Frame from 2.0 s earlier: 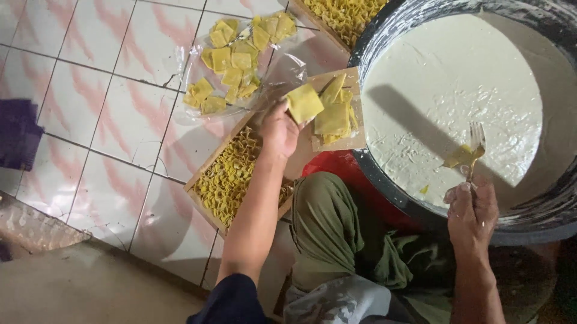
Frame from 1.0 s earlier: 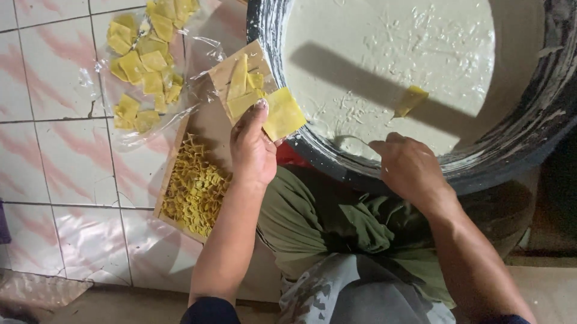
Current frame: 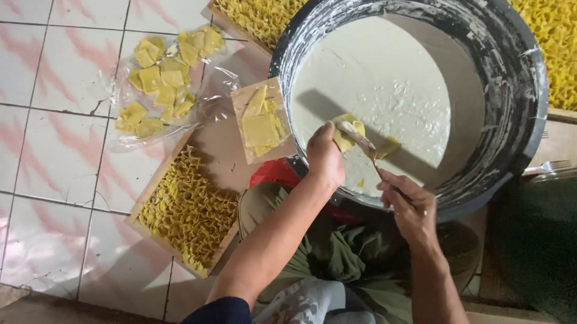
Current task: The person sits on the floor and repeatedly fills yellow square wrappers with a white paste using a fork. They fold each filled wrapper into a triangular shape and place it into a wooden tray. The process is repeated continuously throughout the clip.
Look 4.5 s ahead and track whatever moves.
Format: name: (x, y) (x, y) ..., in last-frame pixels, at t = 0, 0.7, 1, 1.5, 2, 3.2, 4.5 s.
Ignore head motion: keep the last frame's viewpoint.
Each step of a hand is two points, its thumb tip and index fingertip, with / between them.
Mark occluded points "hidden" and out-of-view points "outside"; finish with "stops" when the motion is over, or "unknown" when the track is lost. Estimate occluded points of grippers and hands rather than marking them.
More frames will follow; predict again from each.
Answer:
metal fork: (374, 160) (416, 156) (431, 158) (442, 172) (399, 170) (410, 162) (377, 170)
yellow square wrapper: (348, 132) (371, 168) (383, 169) (375, 177) (379, 172) (186, 161) hidden
yellow square wrapper: (260, 131) (260, 131) (260, 131) (260, 131) (260, 131) (260, 131) (240, 129)
left hand: (331, 123)/(340, 123) (366, 158)/(369, 159) (370, 174)/(369, 165) (367, 179)/(366, 177) (355, 188)/(381, 182) (209, 174)/(204, 175) (228, 123)/(222, 115)
right hand: (381, 186)/(382, 171) (383, 170)/(392, 157) (396, 173)/(402, 164) (384, 178)/(411, 159) (377, 174)/(396, 154) (390, 182)/(406, 165) (391, 182)/(377, 169)

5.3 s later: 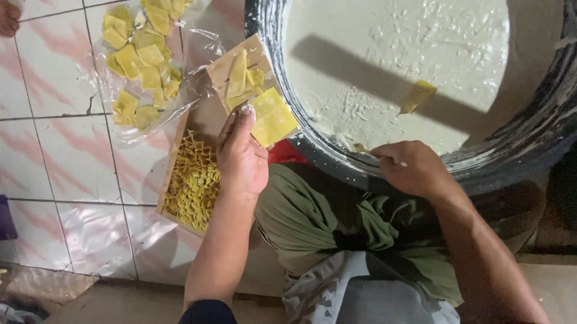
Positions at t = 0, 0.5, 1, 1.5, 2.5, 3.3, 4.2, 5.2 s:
metal fork: (368, 151) (384, 137) (413, 149) (452, 125) (452, 136) (421, 122) (438, 132) (433, 126)
yellow square wrapper: (270, 117) (348, 119) (361, 114) (392, 150) (388, 169) (219, 145) (227, 167) (200, 153)
left hand: (244, 114)/(247, 110) (322, 110)/(335, 108) (335, 100)/(349, 97) (380, 138)/(385, 135) (380, 170)/(384, 163) (220, 153)/(225, 146) (232, 169)/(234, 164) (216, 167)/(204, 146)
right hand: (383, 159)/(372, 150) (396, 166)/(392, 146) (438, 165)/(432, 152) (414, 149)/(423, 138) (401, 163)/(432, 127) (410, 148)/(401, 147) (427, 147)/(418, 153) (419, 152)/(428, 138)

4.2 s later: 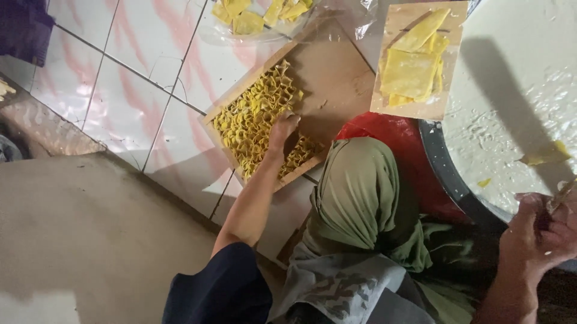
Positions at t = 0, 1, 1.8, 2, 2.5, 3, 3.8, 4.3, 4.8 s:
metal fork: (561, 193) (567, 185) (445, 138) (456, 146) (473, 167) (501, 144) (574, 193) (576, 181) (549, 188)
yellow square wrapper: (290, 115) (280, 87) (400, 131) (415, 140) (439, 147) (385, 112) (282, 86) (284, 79) hidden
left hand: (294, 120)/(296, 117) (285, 109)/(287, 83) (377, 136)/(379, 126) (395, 148)/(395, 136) (425, 154)/(426, 141) (385, 118)/(385, 115) (296, 100)/(293, 101) (294, 101)/(291, 98) (404, 96)/(409, 75)
right hand: (536, 201)/(521, 202) (530, 201)/(553, 193) (394, 148)/(417, 127) (409, 153)/(428, 139) (443, 162)/(465, 159) (468, 154)/(478, 156) (548, 190)/(544, 198) (540, 189)/(542, 187) (526, 188)/(530, 183)

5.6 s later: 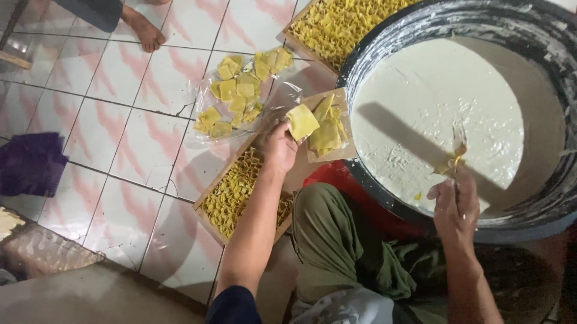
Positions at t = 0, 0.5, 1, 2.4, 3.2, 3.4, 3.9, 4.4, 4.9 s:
metal fork: (458, 157) (411, 185) (400, 184) (447, 187) (483, 168) (479, 174) (486, 181) (465, 151) (440, 143)
yellow square wrapper: (302, 121) (323, 138) (334, 140) (409, 144) (442, 174) (445, 178) (435, 184) (441, 174) (406, 177)
left hand: (285, 119)/(290, 119) (313, 129)/(313, 127) (318, 132)/(319, 133) (393, 131)/(401, 135) (433, 179)/(433, 169) (436, 180)/(436, 174) (426, 181)/(424, 185) (414, 179)/(448, 172) (391, 178)/(404, 182)
right hand: (453, 178)/(445, 171) (429, 196)/(416, 188) (415, 205)/(405, 193) (464, 208)/(460, 200) (453, 183)/(458, 174) (447, 182)/(457, 174) (441, 186)/(467, 168) (431, 180)/(462, 159) (413, 174)/(442, 145)

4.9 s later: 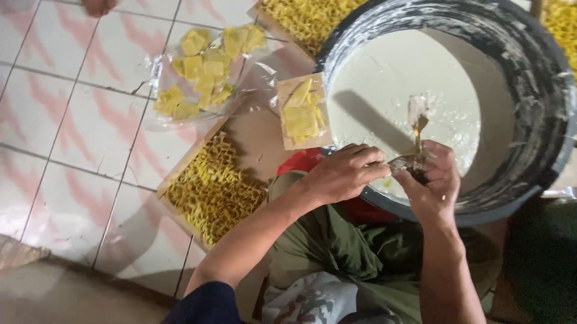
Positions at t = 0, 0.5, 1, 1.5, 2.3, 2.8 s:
metal fork: (418, 135) (427, 174) (429, 171) (433, 166) (417, 164) (396, 169)
yellow square wrapper: (384, 167) (213, 137) (231, 161) (230, 159) hidden hidden
left hand: (370, 168)/(382, 173) (210, 142)/(213, 137) (236, 164)/(240, 168) (244, 166)/(240, 179) (295, 121)/(298, 121) (294, 117)/(291, 114)
right hand: (391, 165)/(420, 138) (418, 185)/(416, 188) (424, 186)/(416, 187) (425, 186)/(429, 180) (415, 183)/(419, 168) (408, 187)/(398, 168)

